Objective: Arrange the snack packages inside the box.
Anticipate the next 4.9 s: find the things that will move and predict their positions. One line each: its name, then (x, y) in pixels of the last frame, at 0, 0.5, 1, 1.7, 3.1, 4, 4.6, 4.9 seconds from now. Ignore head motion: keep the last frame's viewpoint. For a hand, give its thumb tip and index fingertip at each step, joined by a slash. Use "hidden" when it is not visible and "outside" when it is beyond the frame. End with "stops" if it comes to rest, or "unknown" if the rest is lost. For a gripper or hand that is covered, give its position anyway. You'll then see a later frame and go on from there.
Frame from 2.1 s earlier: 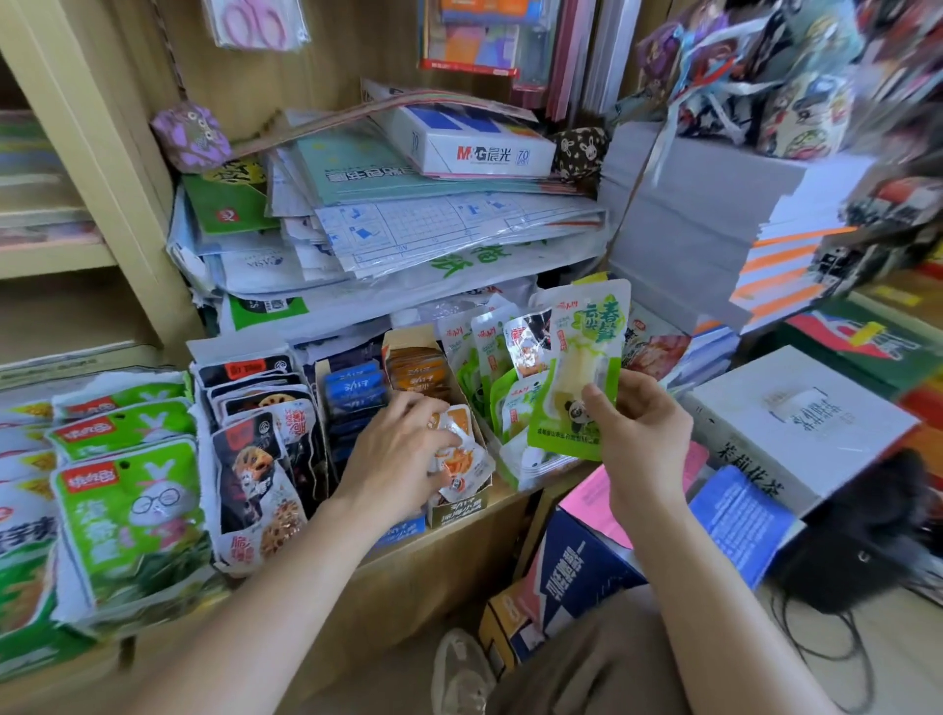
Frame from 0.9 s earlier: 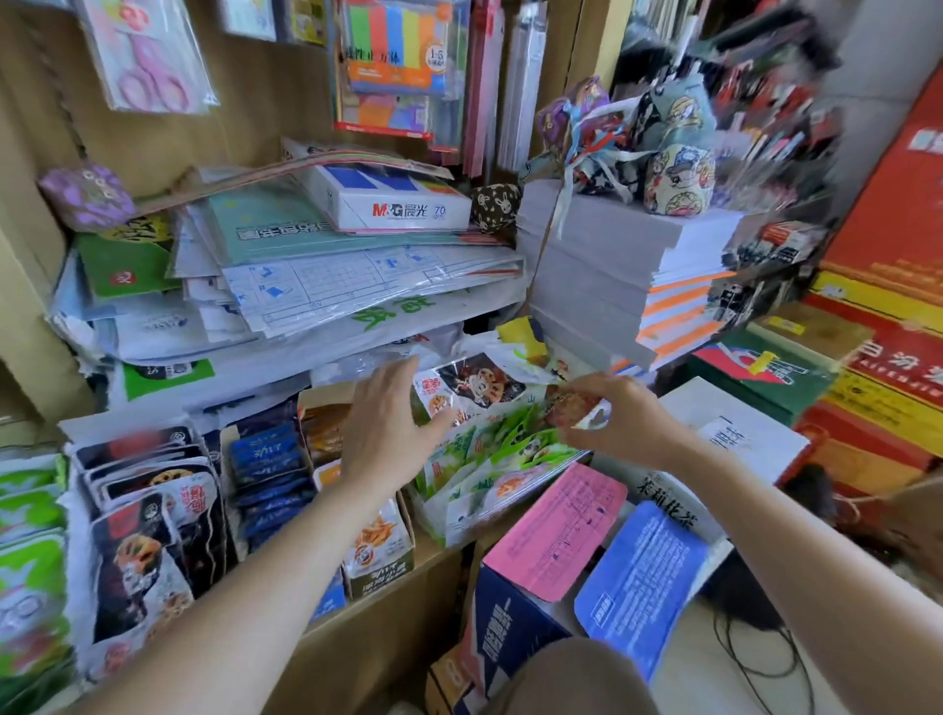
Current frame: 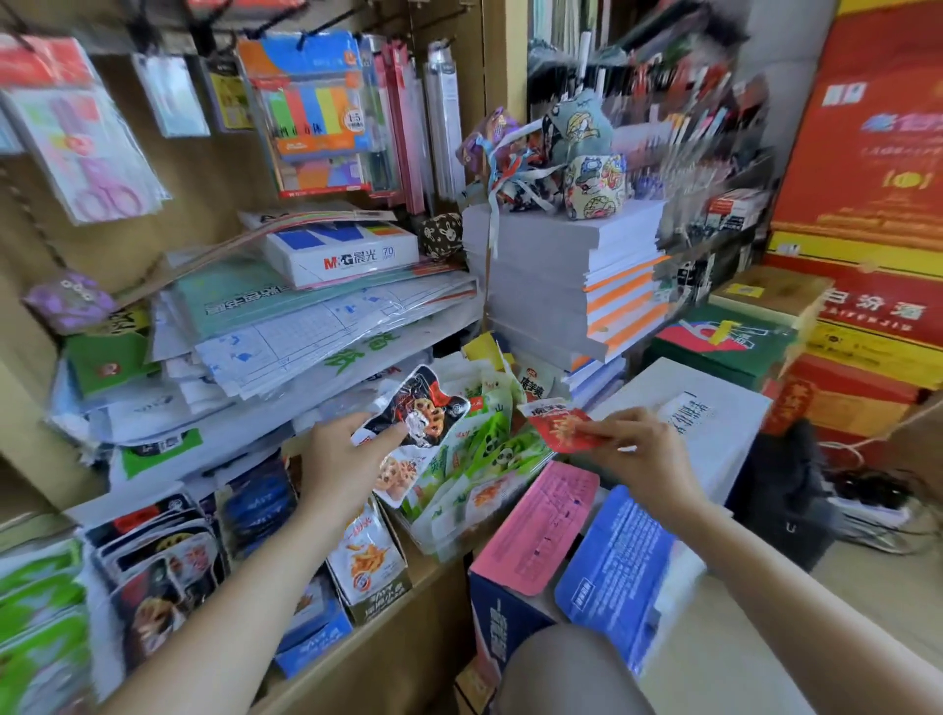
black and white snack packet: (411, 432) (393, 490) (169, 649) (65, 648) (154, 625) stops
red and white snack packet: (561, 425) (573, 443) (442, 483) (349, 541) outside outside outside outside
left hand: (404, 419)/(379, 405) (384, 486)/(384, 480) (162, 635)/(137, 603) (59, 640)/(32, 635) outside outside outside outside
right hand: (587, 451)/(578, 426) (576, 468)/(597, 459) (446, 515)/(444, 497) (347, 559)/(354, 545) outside outside outside outside

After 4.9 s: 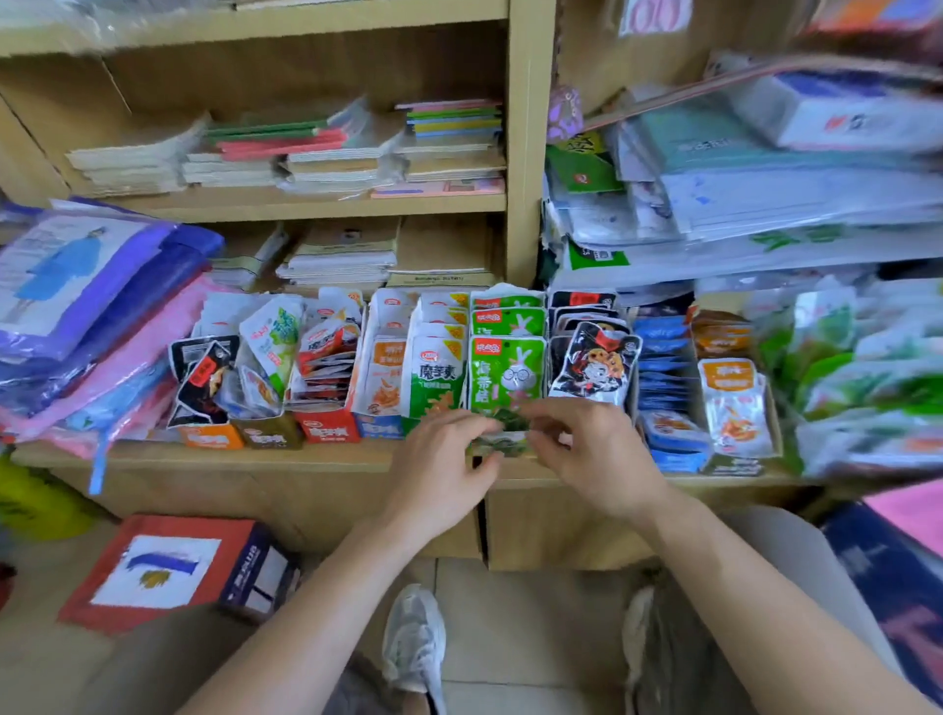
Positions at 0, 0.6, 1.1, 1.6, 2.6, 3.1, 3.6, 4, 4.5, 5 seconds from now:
orange and white snack packet: hidden hidden hidden hidden (866, 414) (879, 340) (908, 337) (940, 335) outside outside
left hand: (501, 449)/(502, 421) (678, 462)/(670, 405) (586, 396)/(588, 360) (646, 410)/(637, 385) (872, 378)/(846, 392) (836, 311)/(831, 325) (856, 318)/(865, 324) (880, 325)/(894, 334) outside/(918, 310) outside
right hand: (534, 434)/(522, 418) (799, 452)/(794, 406) (660, 475)/(653, 424) (730, 468)/(721, 431) outside outside (919, 462)/outside outside outside outside

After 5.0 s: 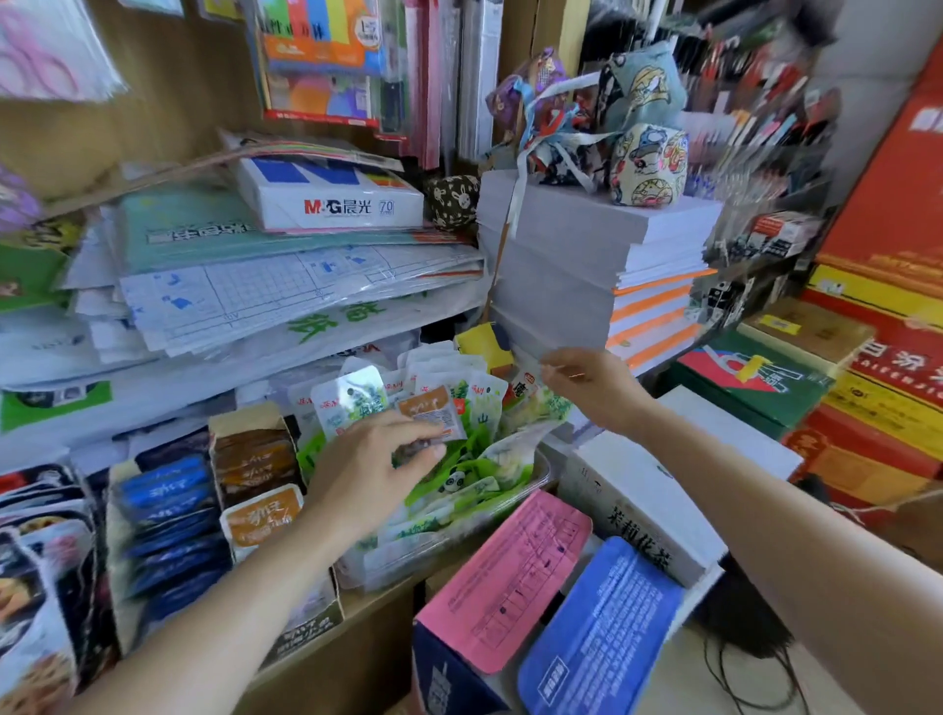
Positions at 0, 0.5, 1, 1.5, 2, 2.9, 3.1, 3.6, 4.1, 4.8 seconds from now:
orange and white snack packet: (429, 416) (411, 416) (408, 418) (409, 419) (372, 388) (285, 429) (273, 438) (232, 495) outside outside
green panda snack packet: (538, 404) (538, 404) (538, 404) (532, 394) (538, 317) (426, 406) (415, 419) stops
red and white snack packet: hidden hidden hidden hidden hidden (482, 460) (484, 447) (441, 514) outside outside
left hand: (441, 444)/(446, 424) (406, 445)/(418, 443) (402, 449)/(418, 447) (402, 450)/(417, 448) (357, 383)/(369, 402) (250, 427)/(265, 444) (237, 436)/(255, 452) (174, 490)/(183, 481) outside outside
right hand: (545, 376)/(541, 365) (541, 410)/(499, 373) (544, 411)/(524, 382) (534, 370)/(530, 364) (565, 272)/(575, 265) (487, 388)/(503, 372) (486, 375)/(506, 376) (458, 407)/(448, 385) (72, 702)/(82, 661) outside

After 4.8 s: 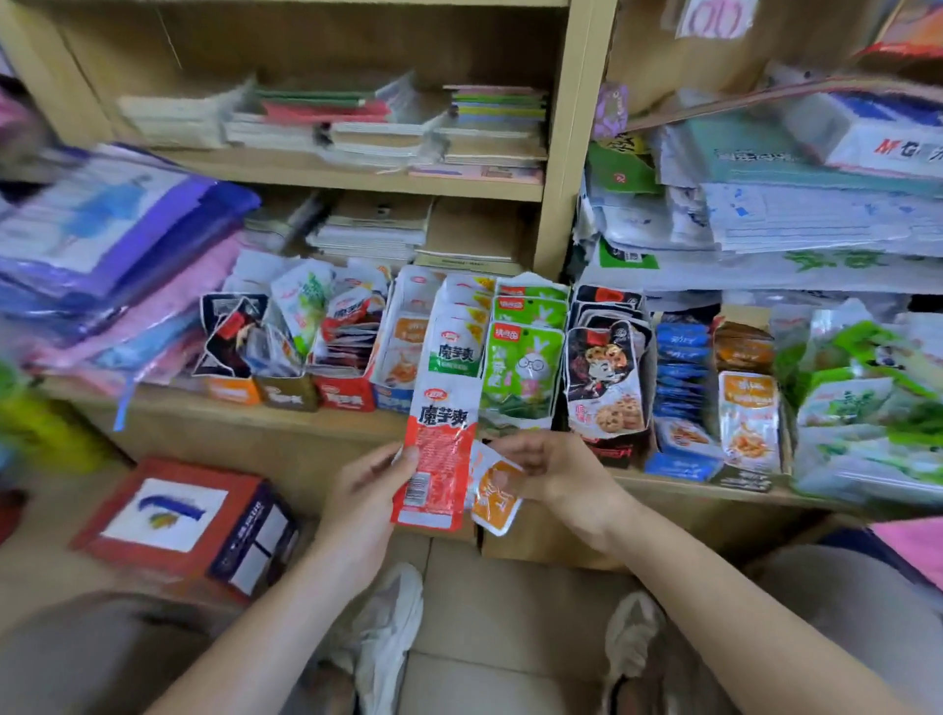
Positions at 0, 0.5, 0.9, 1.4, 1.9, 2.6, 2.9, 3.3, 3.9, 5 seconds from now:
orange and white snack packet: (494, 488) (674, 380) (776, 404) (750, 410) (748, 424) stops
red and white snack packet: (438, 450) (524, 429) (587, 424) (569, 420) (542, 421) (408, 353) (336, 301) (346, 311) (361, 310) (361, 310)
blue and silver snack packet: hidden hidden hidden hidden hidden hidden hidden hidden (241, 348) (293, 321)
left hand: (418, 456)/(431, 447) (502, 429)/(509, 424) (562, 418)/(567, 409) (544, 414)/(551, 406) (516, 419)/(520, 413) (351, 392)/(337, 347) (356, 410)/(340, 358) (339, 394)/(330, 344) (272, 346)/(261, 350) (243, 337)/(242, 336)
right hand: (493, 478)/(489, 458) (693, 412)/(709, 412) (791, 427)/(810, 428) (737, 451)/(750, 449) (592, 451)/(600, 422) (443, 362)/(433, 351) (380, 290)/(375, 289) (397, 322)/(380, 326) (346, 412)/(319, 365) (328, 357)/(328, 356)

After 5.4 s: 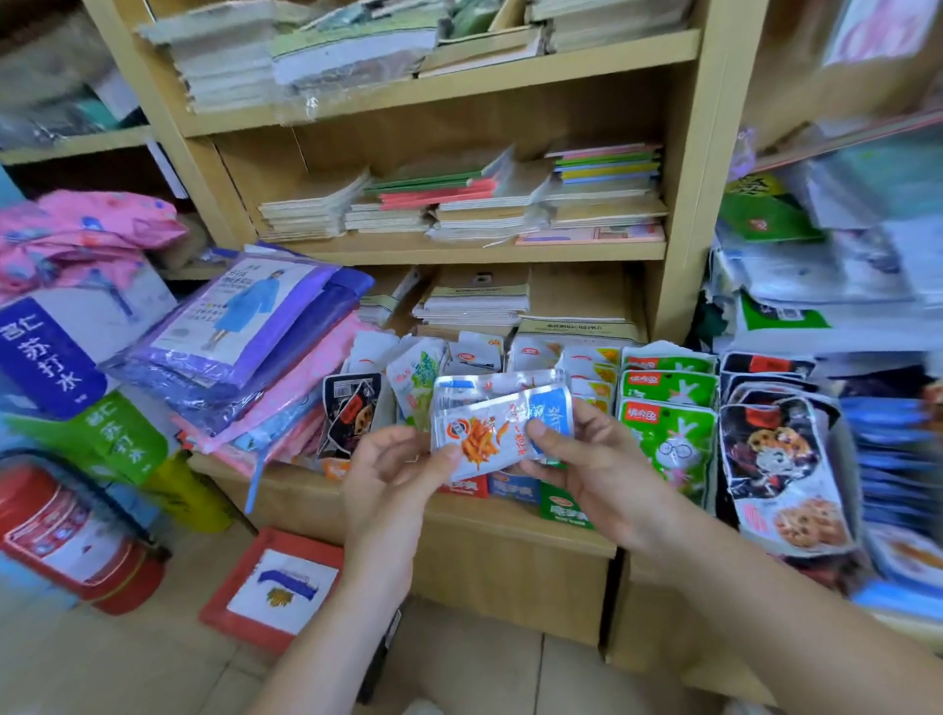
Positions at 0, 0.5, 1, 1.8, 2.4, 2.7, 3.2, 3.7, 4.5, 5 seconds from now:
blue and silver snack packet: (501, 431) (526, 493) (562, 462) outside (939, 496) (937, 503) (938, 483) outside (914, 466) outside
pair of blue and silver snack packets: (494, 386) (480, 478) (469, 457) (709, 478) (804, 489) (805, 492) (796, 494) (794, 502) (805, 499) (910, 455)
left hand: (456, 455)/(422, 432) (494, 493)/(508, 471) (476, 469)/(470, 445) (683, 472)/(682, 454) (767, 484)/(761, 464) (770, 485)/(762, 463) (760, 485)/(757, 463) (757, 493)/(757, 472) (769, 491)/(762, 466) (868, 445)/(859, 430)
right hand: (529, 429)/(521, 410) (528, 471)/(530, 422) (568, 435)/(578, 442) outside (933, 501)/(941, 464) (890, 555)/(916, 496) (881, 537)/(913, 456) outside outside/(938, 420) outside

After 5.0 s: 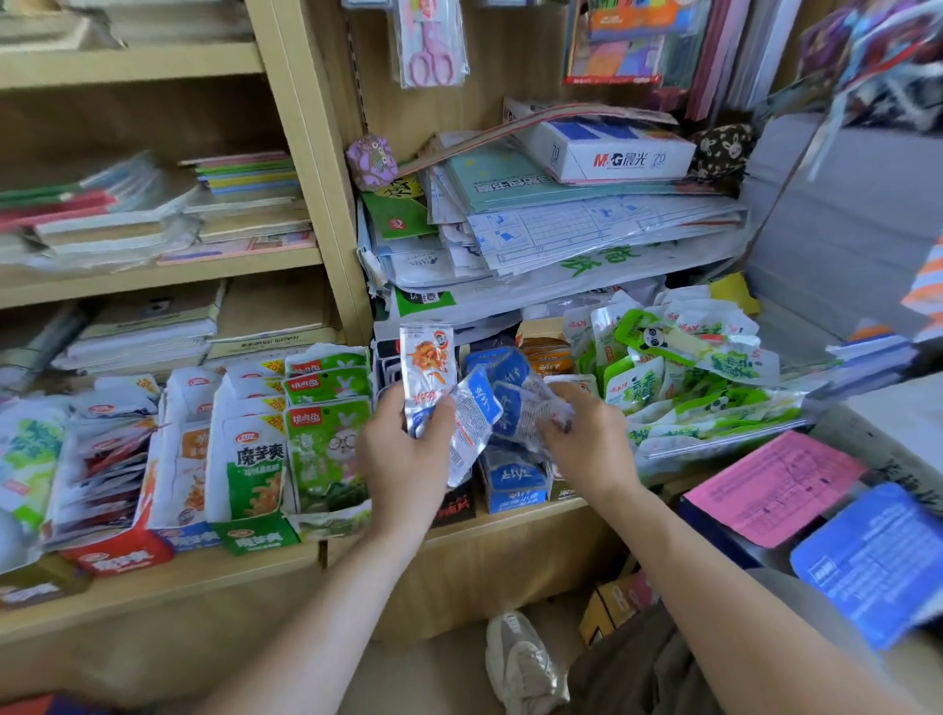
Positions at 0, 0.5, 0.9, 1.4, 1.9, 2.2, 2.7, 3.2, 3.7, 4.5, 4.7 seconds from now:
blue and silver snack packet: (530, 408) (549, 413) (560, 400) (529, 400) (521, 397) (512, 390) (526, 398) (524, 408) (514, 407) hidden hidden
pair of blue and silver snack packets: (446, 401) (512, 388) (475, 388) (504, 397) (486, 393) (479, 380) (488, 369) (495, 413) (492, 412) (492, 412) hidden
left hand: (443, 398)/(438, 387) (512, 397)/(529, 410) (470, 394)/(465, 387) (505, 402)/(494, 366) (469, 388)/(463, 426) (468, 385)/(457, 422) (525, 415)/(516, 380) (480, 450)/(488, 423) (321, 547)/(333, 524) (109, 572)/(81, 508) (5, 546)/outside
right hand: (549, 416)/(548, 382) (487, 447)/(530, 376) (578, 405)/(570, 382) (506, 442)/(528, 391) (500, 465)/(503, 398) (478, 480)/(488, 405) (525, 468)/(536, 398) (528, 467)/(535, 408) (438, 501)/(430, 480) (173, 569)/(147, 506) (117, 591)/(81, 518)

